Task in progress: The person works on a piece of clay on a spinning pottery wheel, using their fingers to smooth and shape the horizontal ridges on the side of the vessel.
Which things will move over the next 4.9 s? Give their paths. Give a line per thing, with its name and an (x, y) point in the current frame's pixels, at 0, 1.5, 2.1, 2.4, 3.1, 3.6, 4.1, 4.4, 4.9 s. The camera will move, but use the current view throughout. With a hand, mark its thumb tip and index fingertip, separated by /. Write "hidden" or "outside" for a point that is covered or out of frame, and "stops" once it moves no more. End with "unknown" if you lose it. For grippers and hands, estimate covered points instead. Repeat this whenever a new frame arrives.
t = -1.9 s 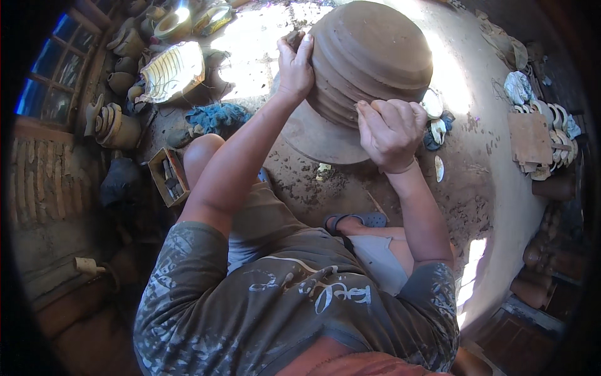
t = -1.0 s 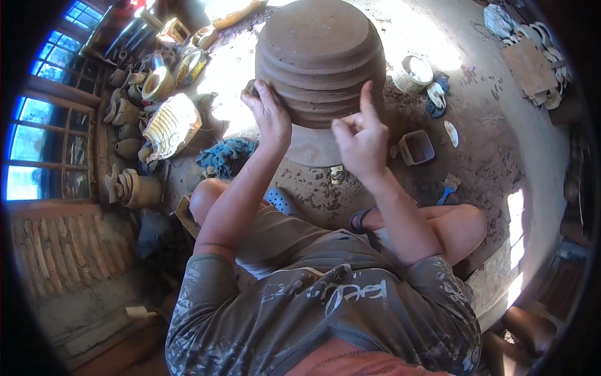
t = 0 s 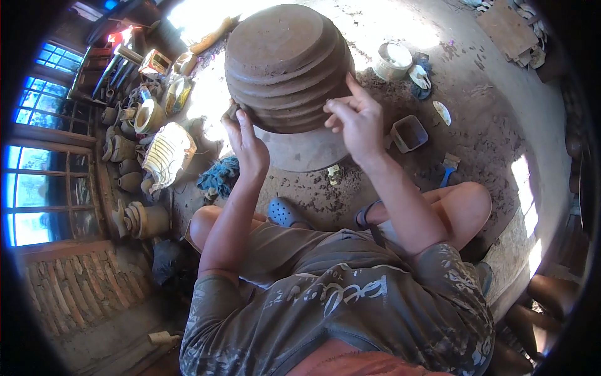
round pottery wheel: (300, 139) (299, 140) (297, 138) (311, 134) (307, 138) (317, 131) (317, 131) (306, 140) (293, 145)
small lump of clay: (233, 112) (217, 84) (213, 71) (215, 74) (221, 94) (260, 113) (306, 139) (243, 110) (238, 107)
left hand: (236, 113)/(235, 104) (224, 78)/(221, 76) (223, 67)/(220, 67) (221, 69)/(219, 67) (219, 87)/(217, 87) (269, 114)/(270, 116) (311, 134)/(317, 144) (248, 112)/(234, 100) (246, 104)/(235, 98)
right hand: (332, 102)/(347, 78) (336, 109)/(337, 102) (320, 109)/(336, 108) (364, 71)/(366, 72) (323, 125)/(337, 87) (309, 145)/(312, 132) (326, 143)/(326, 133) (342, 120)/(347, 114) (314, 112)/(311, 108)

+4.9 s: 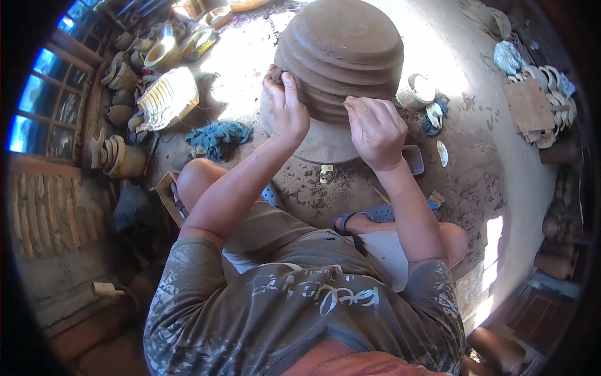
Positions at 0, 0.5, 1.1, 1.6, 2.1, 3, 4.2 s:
round pottery wheel: (321, 130) (310, 128) (316, 129) (323, 129) (333, 129) (350, 120) (343, 130)
small lump of clay: (275, 73) (272, 58) (270, 36) (264, 41) (266, 76) (287, 108) (286, 64)
left hand: (287, 73)/(275, 64) (279, 56)/(277, 53) (281, 34)/(282, 34) (280, 50)/(282, 38) (272, 71)/(269, 70) (287, 111)/(286, 97) (309, 70)/(282, 46)
right hand: (352, 107)/(353, 103) (331, 98)/(331, 95) (345, 105)/(345, 105) (399, 102)/(400, 98) (398, 84)/(397, 89) (310, 114)/(313, 122) (393, 112)/(397, 106)

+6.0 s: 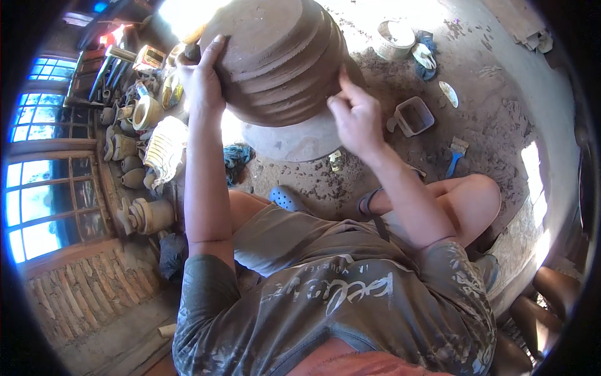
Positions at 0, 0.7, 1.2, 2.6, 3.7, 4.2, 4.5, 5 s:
small lump of clay: (192, 53) (193, 56) (217, 82) (192, 46) (194, 53) (193, 60) (226, 87) (301, 132)
left hand: (217, 38)/(206, 37) (220, 39)/(204, 40) (235, 78)/(239, 77) (226, 37)/(200, 36) (220, 41)/(203, 41) (213, 42)/(196, 46) (233, 88)/(242, 85) (319, 133)/(322, 140)
right hand: (333, 97)/(342, 67) (336, 103)/(333, 86) (312, 139)/(313, 122) (312, 104)/(325, 103) (335, 102)/(343, 68) (288, 153)/(285, 120) (307, 138)/(306, 120) (319, 150)/(322, 140)

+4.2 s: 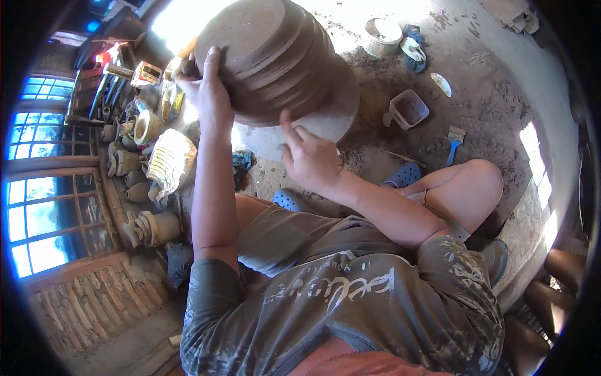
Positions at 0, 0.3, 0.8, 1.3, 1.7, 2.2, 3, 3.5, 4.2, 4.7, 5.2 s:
ridged clay pot: (264, 61) (267, 59) (267, 59) (267, 59) (265, 61) (266, 67) (264, 62) (264, 60) (263, 61) (267, 58) (277, 54)
round pottery wheel: (296, 122) (298, 123) (298, 123) (295, 129) (297, 128) (295, 129) (298, 127) (303, 119) (296, 128) (301, 124) (313, 108)
small lump of clay: (189, 69) (221, 90) (295, 129) (177, 74) (187, 62) (185, 52) (187, 66) (190, 67) (188, 69) (185, 71) hidden
left hand: (206, 50)/(191, 56) (227, 90)/(236, 87) (312, 128)/(317, 135) (182, 64)/(186, 60) (212, 50)/(186, 51) (201, 56)/(186, 46) (215, 52)/(190, 58) (216, 51)/(192, 59) (218, 50)/(189, 61) (182, 68)/(186, 59) (303, 126)/(294, 120)
right hand: (286, 151)/(280, 120) (301, 133)/(299, 115) (314, 144)/(315, 133) (335, 99)/(337, 92) (314, 102)/(322, 98) (318, 103)/(337, 97) (333, 88)/(337, 62) (298, 136)/(315, 95) (329, 109)/(330, 88) (292, 153)/(290, 145) (339, 137)/(337, 123)

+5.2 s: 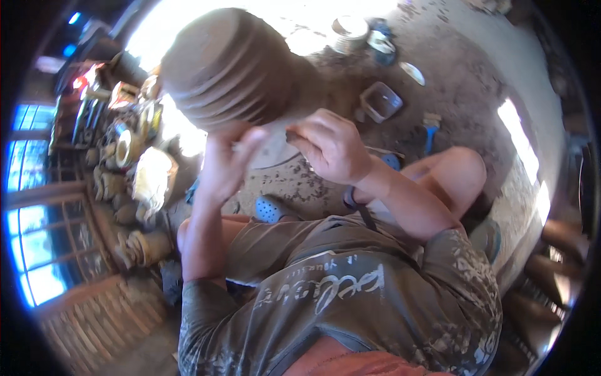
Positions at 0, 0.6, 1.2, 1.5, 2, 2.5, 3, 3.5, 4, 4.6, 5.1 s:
ridged clay pot: (228, 70) (218, 78) (209, 88) (223, 74) (225, 79) stops
round pottery wheel: (277, 118) (277, 118) (277, 118) (278, 115) (271, 128) (271, 128) (271, 128) (271, 128) (270, 119) (268, 128) (268, 128)
left hand: (261, 135)/(254, 130) (209, 125)/(151, 113) (187, 141)/(150, 121) (213, 128)/(173, 104) (198, 130)/(187, 131) (338, 159)/(333, 137) (331, 151)/(343, 186) (284, 142)/(287, 142) (292, 135)/(298, 141) (281, 151)/(279, 144) (278, 154)/(307, 146)
right hand: (297, 139)/(292, 126) (485, 160)/(488, 167) (481, 152)/(483, 152) (483, 153)/(488, 158) (480, 104)/(477, 109) (390, 105)/(391, 102) (341, 177)/(335, 163) (455, 103)/(459, 102) (475, 249)/(474, 247) (500, 206)/(503, 206) (313, 169)/(303, 153)

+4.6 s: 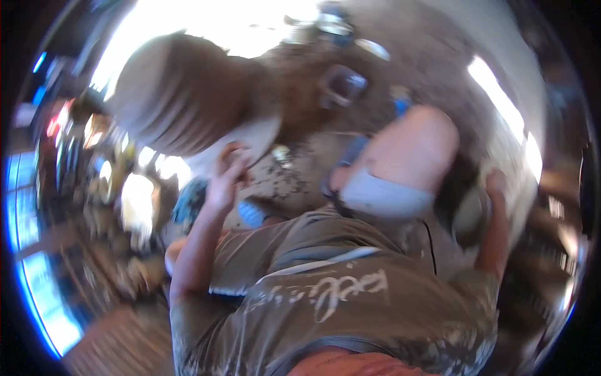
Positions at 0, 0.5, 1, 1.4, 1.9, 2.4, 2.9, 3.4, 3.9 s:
left hand: (246, 155)/(244, 147) (238, 160)/(269, 146) (249, 161)/(265, 168) (249, 150)/(273, 169) (266, 153)/(260, 152) (237, 161)/(228, 158) (258, 160)/(245, 157) (265, 157)/(249, 153) (241, 166)/(231, 161)
right hand: (487, 175)/(491, 175) (276, 169)/(264, 154) (261, 172)/(251, 161) (266, 167)/(256, 159) (273, 153)/(272, 146) (275, 119)/(273, 111) (215, 138)/(206, 136) (202, 135)/(195, 133) (203, 135)/(196, 137)

